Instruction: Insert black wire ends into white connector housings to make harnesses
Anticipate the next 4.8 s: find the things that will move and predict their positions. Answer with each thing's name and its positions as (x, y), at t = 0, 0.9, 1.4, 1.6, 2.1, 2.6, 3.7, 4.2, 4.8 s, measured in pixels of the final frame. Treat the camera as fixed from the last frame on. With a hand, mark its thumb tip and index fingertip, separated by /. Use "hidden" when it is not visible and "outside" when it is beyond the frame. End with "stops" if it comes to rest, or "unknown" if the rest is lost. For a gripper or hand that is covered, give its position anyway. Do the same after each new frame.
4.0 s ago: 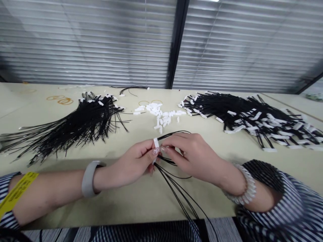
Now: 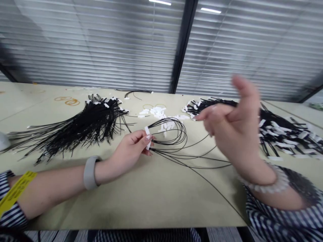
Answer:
black wire harness with white connectors: (169, 143) (164, 149) (164, 152) (164, 153) (164, 134) (163, 134) (164, 136) (164, 136) (161, 132)
left hand: (153, 137)/(151, 145) (153, 139)/(152, 149) (154, 142)/(152, 152) (155, 142)/(151, 153) (142, 128)/(145, 134) (142, 128)/(144, 134) (143, 128)/(145, 134) (143, 128)/(145, 134) (141, 129)/(142, 132)
right hand: (201, 117)/(205, 95) (166, 140)/(165, 145) (164, 141)/(164, 146) (163, 142)/(164, 147) (184, 133)/(185, 139) (173, 147)/(176, 155) (173, 159)/(170, 165) (169, 152)/(178, 163) (209, 112)/(204, 104)

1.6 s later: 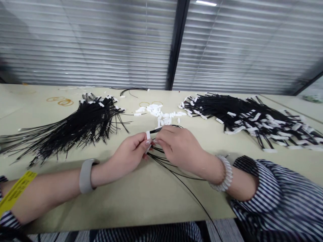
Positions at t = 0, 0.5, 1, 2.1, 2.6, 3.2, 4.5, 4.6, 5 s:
black wire harness with white connectors: (160, 151) (160, 132) (159, 131) (160, 133) (160, 133) (156, 130) (162, 151) (162, 151) (160, 138)
left hand: (151, 140)/(148, 150) (138, 126)/(141, 132) (138, 126)/(140, 132) (139, 126)/(141, 132) (139, 126)/(141, 132) (137, 127)/(138, 130) (151, 138)/(151, 148) (151, 138)/(151, 148) (145, 130)/(147, 137)
right hand: (159, 139)/(160, 144) (180, 129)/(181, 135) (169, 144)/(173, 152) (170, 156)/(167, 162) (166, 149)/(175, 160) (204, 107)/(199, 99) (162, 141)/(161, 147) (161, 141)/(160, 147) (174, 147)/(181, 154)

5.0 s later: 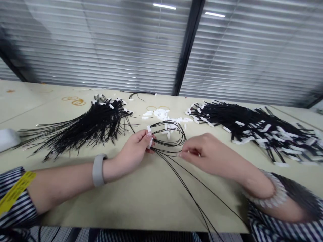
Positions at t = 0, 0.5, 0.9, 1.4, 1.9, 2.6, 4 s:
black wire harness with white connectors: (168, 143) (163, 136) (161, 134) (172, 144) (172, 154) (173, 156) (167, 135)
left hand: (153, 134)/(155, 141) (147, 129)/(148, 135) (147, 129)/(147, 134) (155, 135)/(157, 142) (159, 141)/(160, 149) (160, 144)/(159, 154) (148, 130)/(150, 137)
right hand: (182, 153)/(188, 160) (191, 142)/(190, 144) (194, 132)/(192, 130) (199, 126)/(202, 109) (175, 143)/(169, 139) (174, 144)/(173, 142) (168, 168)/(170, 176)

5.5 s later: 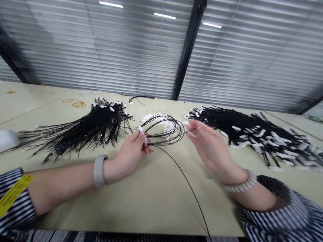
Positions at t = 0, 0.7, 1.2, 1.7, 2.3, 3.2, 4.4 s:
black wire harness with white connectors: (165, 136) (170, 154) (171, 157) (171, 159) (164, 136) (173, 155) (172, 164)
left hand: (145, 133)/(148, 138) (159, 142)/(158, 152) (160, 146)/(158, 156) (162, 147)/(159, 157) (148, 133)/(149, 139) (159, 144)/(159, 153) (163, 154)/(161, 163)
right hand: (200, 123)/(195, 122) (174, 148)/(171, 151) (171, 150)/(171, 157) (171, 150)/(169, 156) (196, 130)/(206, 139) (177, 146)/(167, 143) (175, 150)/(170, 145)

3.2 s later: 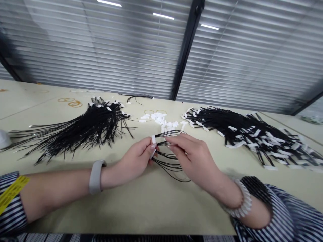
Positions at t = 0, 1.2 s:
black wire harness with white connectors: (170, 155) (169, 164)
left hand: (156, 144)/(156, 154) (160, 154)/(158, 163)

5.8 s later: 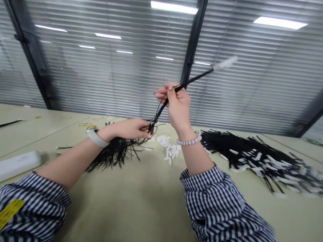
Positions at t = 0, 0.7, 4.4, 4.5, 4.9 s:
black wire bundle with one white connector: (179, 89) (175, 90) hidden hidden (185, 191)
right hand: (171, 85)/(166, 87) (167, 90)/(163, 95) unknown

